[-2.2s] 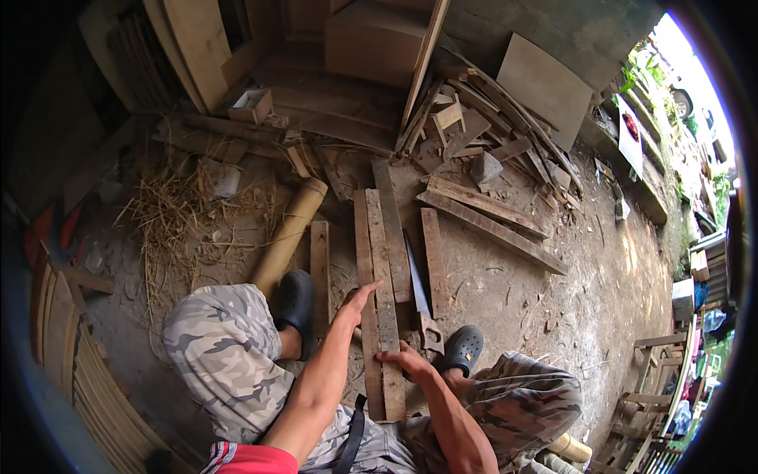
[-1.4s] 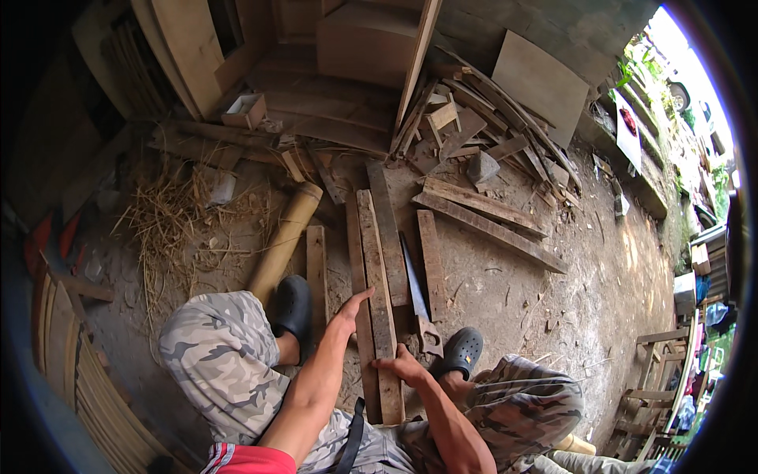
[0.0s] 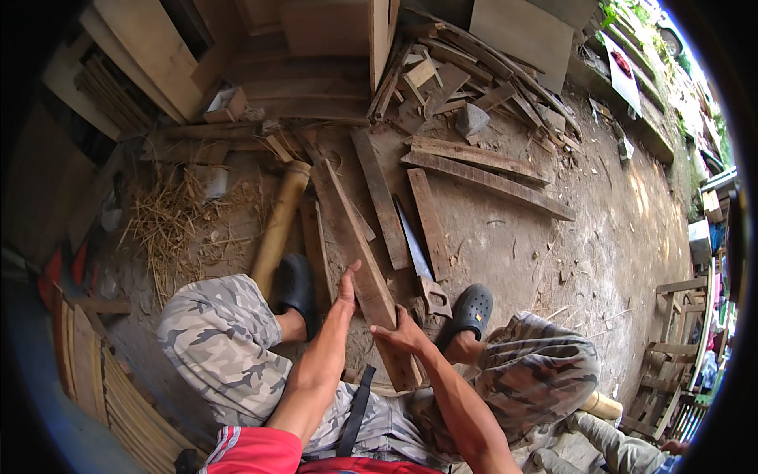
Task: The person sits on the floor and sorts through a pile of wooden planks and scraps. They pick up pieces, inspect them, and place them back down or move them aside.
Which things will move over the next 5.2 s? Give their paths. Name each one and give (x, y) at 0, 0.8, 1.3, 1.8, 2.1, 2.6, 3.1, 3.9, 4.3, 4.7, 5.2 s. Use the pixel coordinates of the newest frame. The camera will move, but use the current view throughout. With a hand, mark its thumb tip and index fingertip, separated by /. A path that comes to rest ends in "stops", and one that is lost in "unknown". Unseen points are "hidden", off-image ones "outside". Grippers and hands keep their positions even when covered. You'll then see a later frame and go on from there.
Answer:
pair of long wooden planks: (364, 273) (353, 275) (358, 274) (354, 275) (359, 276) (361, 276) (358, 275) (352, 274) (345, 276) (347, 275) (354, 273)
left hand: (357, 262)/(369, 265) (339, 259)/(358, 259) (344, 243)/(350, 253) (351, 233)/(343, 240) (355, 237)/(344, 242) (352, 236)/(340, 242) (357, 239)/(329, 246) (353, 244)/(318, 255) (346, 247)/(310, 253) (342, 246)/(323, 260) (358, 282)/(373, 289)
right hand: (371, 331)/(400, 304) (363, 329)/(384, 291) (370, 331)/(386, 292) (369, 336)/(381, 296) (371, 337)/(385, 297) (371, 336)/(385, 296) (371, 337)/(387, 299) (370, 340)/(385, 303) (363, 342)/(379, 306) (364, 340)/(381, 303) (372, 333)/(388, 297)

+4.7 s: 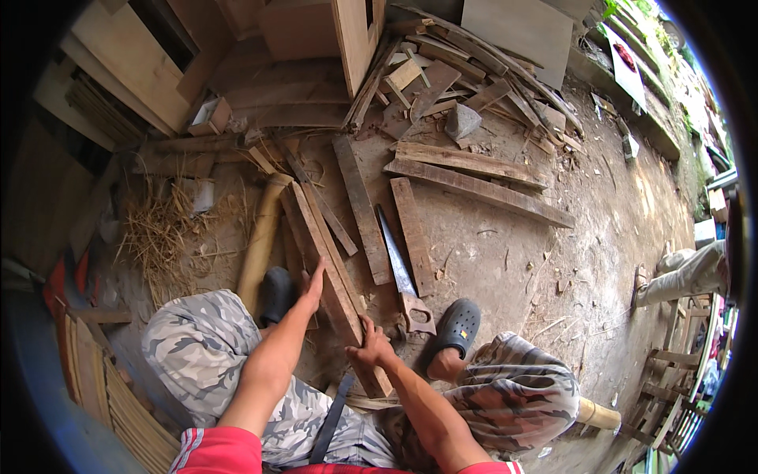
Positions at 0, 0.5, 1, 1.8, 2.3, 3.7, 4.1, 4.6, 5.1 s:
pair of long wooden planks: (332, 287) (338, 285) (327, 289) (342, 284) (349, 288) (297, 303) (296, 307) (301, 307) (304, 285)
short pale wooden plank: (293, 258) (293, 258) (293, 258) (293, 258) (293, 258) (307, 261) (304, 260) (322, 242) (414, 236)
left hand: (326, 258)/(310, 269) (340, 295)/(358, 300) (332, 295)/(341, 299) (357, 305)/(320, 308) (361, 302)/(361, 303) (311, 319)/(309, 318) (306, 319)/(311, 315) (298, 305)/(308, 302) (312, 289)/(299, 297)
right hand: (347, 352)/(366, 314) (355, 345)/(374, 307) (365, 315)/(376, 310) (397, 317)/(419, 299) (396, 304)/(420, 298) (318, 314)/(333, 309) (312, 304)/(331, 307) (337, 273)/(356, 277) (434, 264)/(440, 269)

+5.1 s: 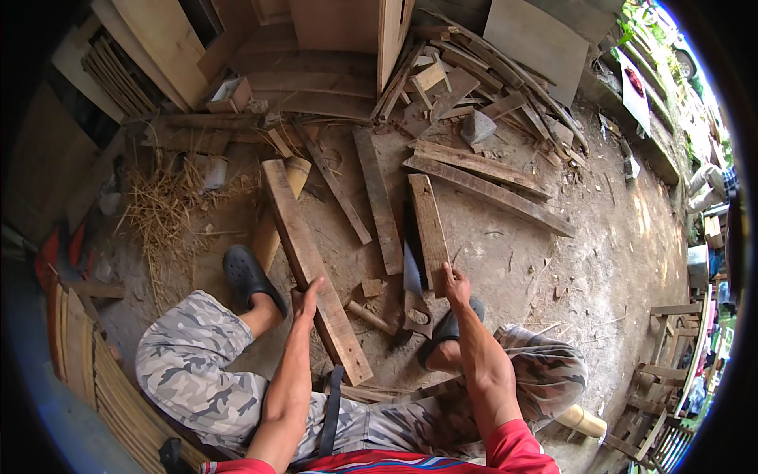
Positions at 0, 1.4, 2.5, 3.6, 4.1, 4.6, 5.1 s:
short pale wooden plank: (431, 233) (436, 225) (433, 224) (435, 226) (435, 235) (360, 294) (352, 311)
short dark brown wooden plank: (417, 231) (420, 225) (421, 223) (422, 227) (418, 238) (341, 302) (334, 319)
left hand: (321, 279)/(304, 286) (334, 297)/(290, 293) (340, 302)/(304, 288) (325, 305)/(283, 285) (329, 291)/(292, 262) (352, 263)/(368, 271) (337, 278)/(354, 282)
right hand: (444, 264)/(448, 269) (426, 276)/(449, 256) (427, 275)/(448, 257) (430, 276)/(450, 258) (430, 271)/(444, 259) (370, 339)/(381, 313) (367, 354)/(375, 327)

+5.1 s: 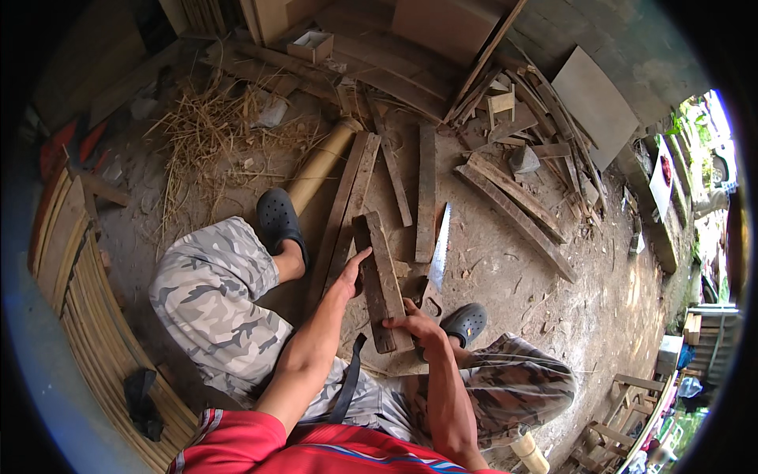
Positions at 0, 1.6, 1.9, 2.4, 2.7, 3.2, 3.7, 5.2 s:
short pale wooden plank: (381, 281) (393, 286) (397, 284) (421, 278) (419, 279) (417, 278) (419, 278) (413, 278)
short dark brown wooden plank: (366, 282) (374, 287) (378, 285) (404, 275) (402, 275) (400, 275) (401, 275) (395, 275)
left hand: (371, 247)/(382, 257) (382, 252)/(394, 262) (383, 246)/(396, 255) (395, 246)/(397, 252) (405, 256)/(398, 260) (394, 257)/(387, 263) stops
right hand: (385, 324)/(393, 303) (407, 292)/(387, 301) (406, 290)/(388, 298) (433, 280)/(410, 279) (431, 281)/(411, 280) (429, 280)/(408, 281) (431, 278)/(410, 279) (418, 282)/(401, 282)

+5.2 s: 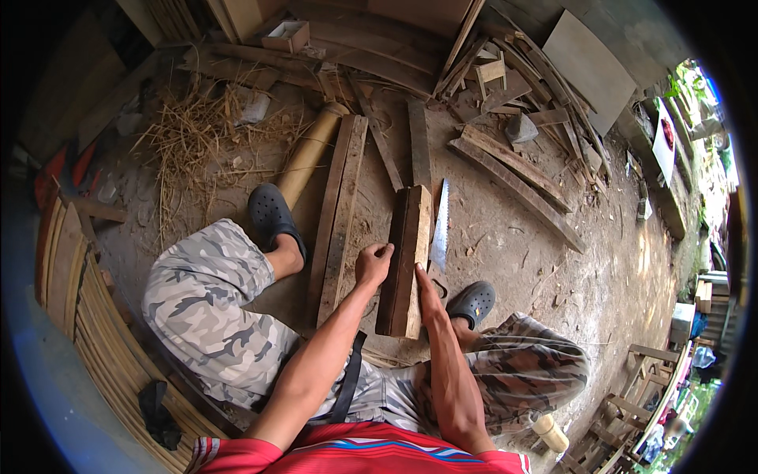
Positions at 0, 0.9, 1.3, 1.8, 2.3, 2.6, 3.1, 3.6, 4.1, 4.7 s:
short pale wooden plank: (413, 262) (412, 262) (393, 249) (365, 242) (372, 219) (380, 217) (384, 219) (385, 216) (377, 215) (387, 219)
short dark brown wooden plank: (394, 261) (392, 262) (391, 320) (379, 212) (379, 196) (387, 191) (391, 193) (392, 193) (381, 189) (391, 193)
left hand: (388, 244)/(385, 247) (354, 229)/(360, 243) (387, 209)/(382, 208) (362, 192)/(375, 197) (376, 170)/(363, 175) (390, 168)/(376, 173) (384, 176)/(373, 180) (386, 172)/(381, 178) (363, 166)/(372, 175) (381, 172)/(378, 173)
right hand: (419, 266)/(402, 267) (416, 268)/(399, 270) (386, 277)/(403, 256) (360, 276)/(383, 246) (363, 231)/(388, 199) (370, 232)/(392, 198) (404, 192)/(396, 176) (408, 200)/(403, 178) (408, 184)/(393, 176) (407, 183)/(397, 174)

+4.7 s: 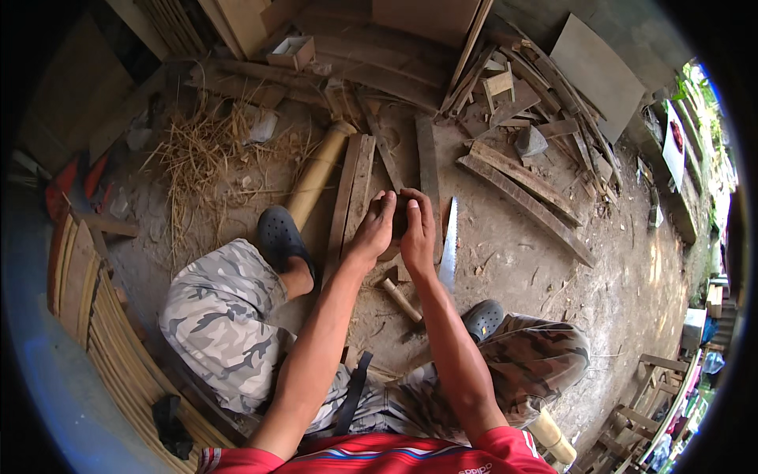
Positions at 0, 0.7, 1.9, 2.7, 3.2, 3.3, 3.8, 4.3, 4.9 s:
short pale wooden plank: (396, 237) (398, 235) (399, 224) (400, 225) (405, 224) (405, 223) (410, 221) stops
short dark brown wooden plank: (400, 212) (402, 209) (400, 201) (396, 199) (401, 198) (401, 197) (404, 192) (404, 194) (410, 192)
left hand: (390, 192)/(388, 191) (390, 194)/(385, 197) (395, 193)/(384, 186) (411, 207)/(393, 187) (412, 207)/(397, 186) (412, 206)/(396, 185) (417, 200)/(394, 178) (417, 201)/(403, 186) (400, 189)/(400, 183)
right hand: (415, 202)/(406, 193) (399, 248)/(419, 226) (380, 242)/(417, 209) (385, 245)/(414, 210) (389, 241)/(417, 209) (388, 242)/(416, 209) (393, 238)/(417, 208) (390, 236)/(413, 219) (392, 235)/(412, 210)

